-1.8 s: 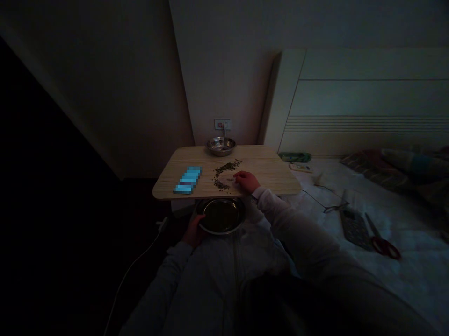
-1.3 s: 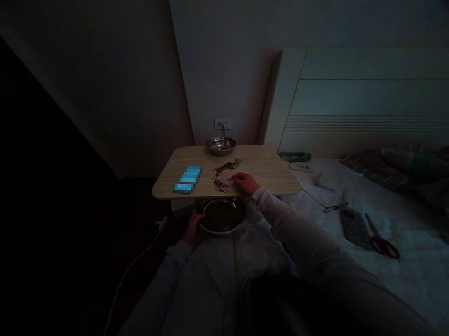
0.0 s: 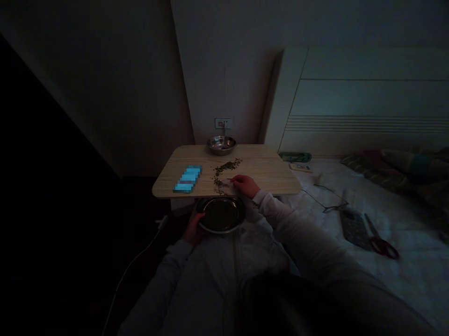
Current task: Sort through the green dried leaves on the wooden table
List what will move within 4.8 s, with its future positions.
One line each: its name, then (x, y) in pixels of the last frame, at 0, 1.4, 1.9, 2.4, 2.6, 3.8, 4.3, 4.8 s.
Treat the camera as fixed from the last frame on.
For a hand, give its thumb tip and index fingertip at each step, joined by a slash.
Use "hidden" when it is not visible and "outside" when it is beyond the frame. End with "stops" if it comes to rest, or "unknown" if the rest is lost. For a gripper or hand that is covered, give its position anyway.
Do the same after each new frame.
clear plastic spoon: (228, 182) (229, 182) (228, 183) (227, 180) (225, 180) (223, 183) (223, 183) (237, 174)
right hand: (233, 184)/(228, 184) (234, 184)/(229, 185) (233, 185)/(228, 186) (232, 182)/(227, 182) (229, 182)/(225, 183) (228, 184)/(223, 186) (226, 185)/(223, 187) (241, 173)/(236, 172)

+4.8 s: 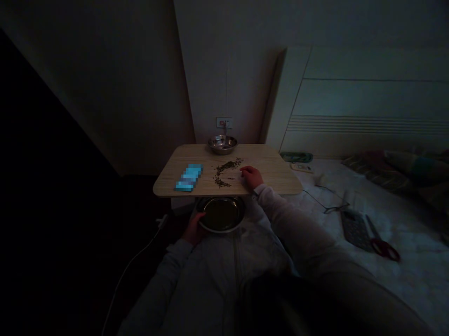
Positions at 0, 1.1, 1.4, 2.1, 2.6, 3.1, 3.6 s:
clear plastic spoon: (238, 174) (229, 177) (226, 179) (228, 180) (227, 180) (229, 178) (231, 177)
right hand: (242, 173)/(237, 172) (231, 177)/(227, 178) (231, 179)/(226, 179) (232, 180)/(227, 181) (230, 181)/(227, 183) (234, 178)/(230, 178) (235, 178)/(231, 175)

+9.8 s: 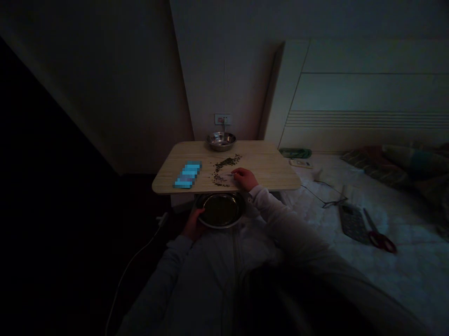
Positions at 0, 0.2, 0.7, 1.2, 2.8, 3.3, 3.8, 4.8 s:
clear plastic spoon: (229, 175) (229, 176) (229, 176) (229, 176) (224, 177) (231, 172) (239, 160) hidden
right hand: (233, 176)/(230, 175) (234, 176)/(229, 175) (233, 177)/(229, 177) (233, 177)/(229, 177) (228, 180)/(225, 178) (234, 173)/(232, 172) (241, 163)/(239, 160) (231, 163)/(227, 163)

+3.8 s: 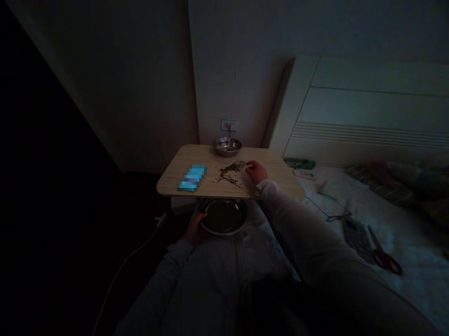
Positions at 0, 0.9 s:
right hand: (246, 170)/(244, 166) (236, 169)/(231, 168)

